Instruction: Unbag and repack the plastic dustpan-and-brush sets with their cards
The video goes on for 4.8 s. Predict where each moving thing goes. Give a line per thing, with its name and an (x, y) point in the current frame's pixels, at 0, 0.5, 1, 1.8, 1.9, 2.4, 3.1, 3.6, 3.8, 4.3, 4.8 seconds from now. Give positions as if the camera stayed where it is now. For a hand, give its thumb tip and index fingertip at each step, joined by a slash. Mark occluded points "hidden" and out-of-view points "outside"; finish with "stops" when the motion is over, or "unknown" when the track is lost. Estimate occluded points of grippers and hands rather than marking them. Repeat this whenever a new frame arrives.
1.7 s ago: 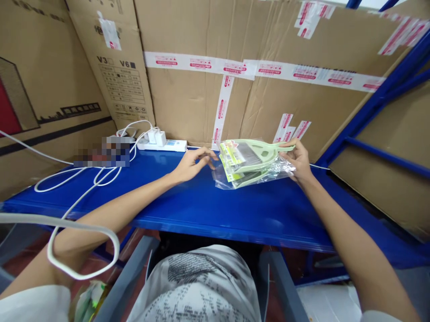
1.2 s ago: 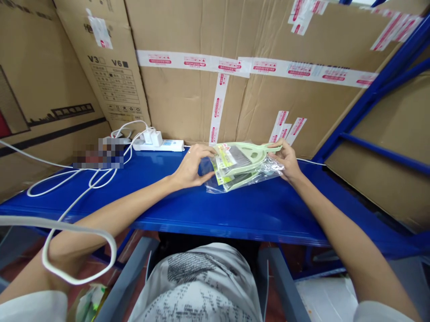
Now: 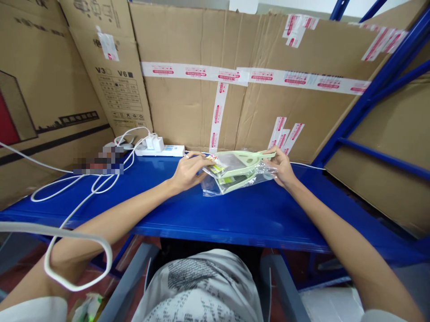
green plastic dustpans: (241, 174) (242, 174) (242, 170) (219, 187) (216, 189) stops
green hand brushes: (239, 165) (240, 165) (241, 162) (216, 182) (214, 185) stops
clear plastic bags: (233, 175) (235, 176) (235, 171) (213, 188) (210, 190) stops
yellow-green label cards: (216, 166) (219, 170) (217, 164) (203, 149) (206, 156) (225, 183) (226, 174) (234, 183) (237, 186) (282, 200) (281, 206)
left hand: (208, 168)/(215, 165) (211, 179)/(224, 163) (205, 164)/(214, 163) (202, 152)/(200, 141) (204, 155)/(207, 143) (215, 179)/(235, 178) (212, 170)/(217, 168) (212, 182)/(228, 181) (215, 185)/(231, 184) (206, 166)/(217, 158) (205, 166)/(215, 160)
right hand: (262, 160)/(267, 156) (263, 159)/(267, 156) (266, 157)/(271, 154) (240, 180)/(243, 176) (238, 180)/(239, 179) (236, 180)/(228, 176) (241, 173)/(236, 173) (233, 193)/(237, 186) (229, 193)/(232, 189) (275, 196)/(281, 197) (272, 197)/(282, 193)

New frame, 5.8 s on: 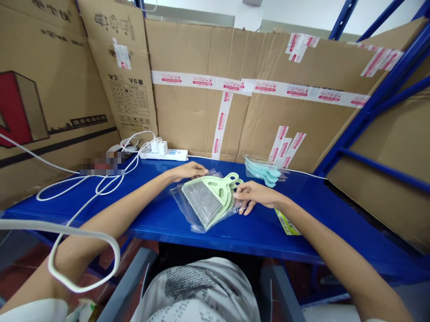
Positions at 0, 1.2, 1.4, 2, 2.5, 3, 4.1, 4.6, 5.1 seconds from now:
green plastic dustpans: (211, 197) (215, 165) (215, 165) (216, 167) (214, 168) (223, 177) stops
green hand brushes: (210, 196) (214, 169) (214, 169) (215, 172) (213, 171) (222, 178) stops
clear plastic bags: (205, 201) (215, 167) (216, 167) (221, 159) (254, 108) (256, 141) (158, 173) stops
left hand: (210, 172)/(208, 177) (199, 149)/(194, 147) (198, 148)/(193, 146) (202, 153)/(198, 136) (210, 173)/(208, 156) (215, 170)/(212, 166) (162, 164)/(169, 161) (186, 170)/(177, 164) unknown
right hand: (233, 195)/(239, 199) (231, 152)/(232, 153) (232, 151)/(232, 152) (236, 140)/(236, 141) (291, 105)/(287, 107) (278, 127)/(284, 119) (237, 148)/(237, 150) (237, 150)/(234, 152) (234, 152)/(232, 155)

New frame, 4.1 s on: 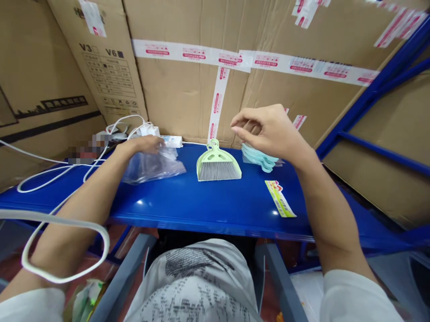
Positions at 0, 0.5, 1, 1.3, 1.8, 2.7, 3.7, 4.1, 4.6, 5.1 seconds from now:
green plastic dustpans: (218, 163) (218, 163) (218, 163) (218, 163) (218, 163) (218, 165) (185, 135) (185, 135) (212, 167) (206, 169)
green hand brushes: (218, 165) (218, 165) (218, 165) (218, 165) (218, 165) (218, 167) (213, 165) (218, 167) (219, 163) (221, 154)
clear plastic bags: (152, 161) (151, 162) (149, 162) (148, 161) (143, 159) stops
left hand: (156, 151)/(163, 148) (181, 157)/(171, 151) unknown
right hand: (234, 130)/(234, 133) (233, 132)/(230, 135) (230, 136)/(229, 138) (229, 137)/(228, 140) (227, 140)/(226, 142) (213, 170)/(211, 161) (209, 159)/(211, 159) (208, 159)/(210, 161) (207, 152)/(210, 154) (211, 139)/(211, 145)

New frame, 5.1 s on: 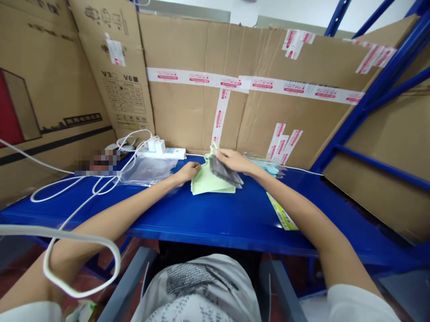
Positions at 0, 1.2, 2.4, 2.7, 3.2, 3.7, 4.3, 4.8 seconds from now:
green plastic dustpans: (208, 181) (216, 176) (203, 157) stops
green hand brushes: (222, 166) (242, 142) (233, 150) (225, 166) (222, 169) (224, 167) (226, 170) (228, 168)
left hand: (206, 166)/(204, 171) (196, 181)/(197, 171) (200, 169)/(194, 171) (201, 173)/(197, 174) stops
right hand: (213, 152)/(213, 158) (239, 128)/(245, 142) (228, 152)/(233, 151) (229, 178)/(228, 174) (228, 177)/(220, 168) (223, 178)/(212, 176) (222, 182)/(219, 183) (230, 178)/(228, 180)

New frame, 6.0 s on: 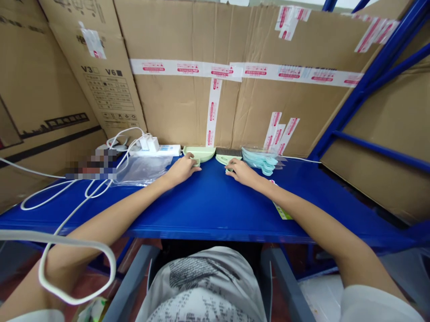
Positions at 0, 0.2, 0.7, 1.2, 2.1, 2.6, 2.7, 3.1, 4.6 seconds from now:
bagged blue dustpan-and-brush sets: (260, 158) (260, 158) (260, 158) (260, 158) (260, 158) (258, 158) (259, 158) (261, 153) (237, 162)
left hand: (200, 168)/(196, 168) (198, 167)/(195, 167) (197, 171)/(193, 171) (198, 169)/(195, 165) (198, 158)/(193, 155) (197, 155)/(192, 156) (197, 155)/(192, 156) (196, 154)/(193, 156) (209, 168)/(212, 168)
right hand: (226, 172)/(224, 169) (225, 172)/(224, 170) (226, 172)/(223, 170) (225, 172)/(222, 169) (261, 154)/(272, 149) (263, 162)/(267, 157) (264, 160)/(267, 156) (271, 148)/(274, 150) (260, 152)/(269, 153)

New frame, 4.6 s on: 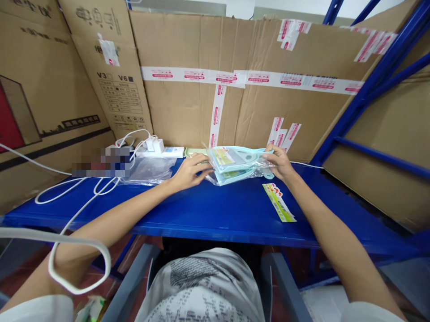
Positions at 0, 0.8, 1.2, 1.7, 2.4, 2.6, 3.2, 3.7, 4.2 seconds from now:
bagged blue dustpan-and-brush sets: (238, 164) (241, 165) (239, 169) (238, 171) (238, 170) (238, 171) (238, 171) (238, 170) (229, 183)
yellow-green label cards: (221, 158) (219, 167) (218, 170) (216, 172) (215, 171) (216, 172) (214, 171) (213, 170) (198, 146)
left hand: (212, 170)/(214, 170) (207, 165)/(212, 156) (207, 168)/(219, 165) (207, 170)/(221, 164) (206, 169)/(217, 166) (206, 166)/(216, 166) (204, 166)/(215, 166) (203, 163)/(211, 164) (187, 151)/(185, 153)
right hand: (261, 156)/(269, 157) (265, 156)/(274, 156) (263, 157)/(271, 157) (261, 159)/(268, 158) (261, 158)/(269, 158) (261, 158)/(269, 158) (261, 158)/(269, 158) (263, 157)/(270, 157) (255, 167)/(262, 165)

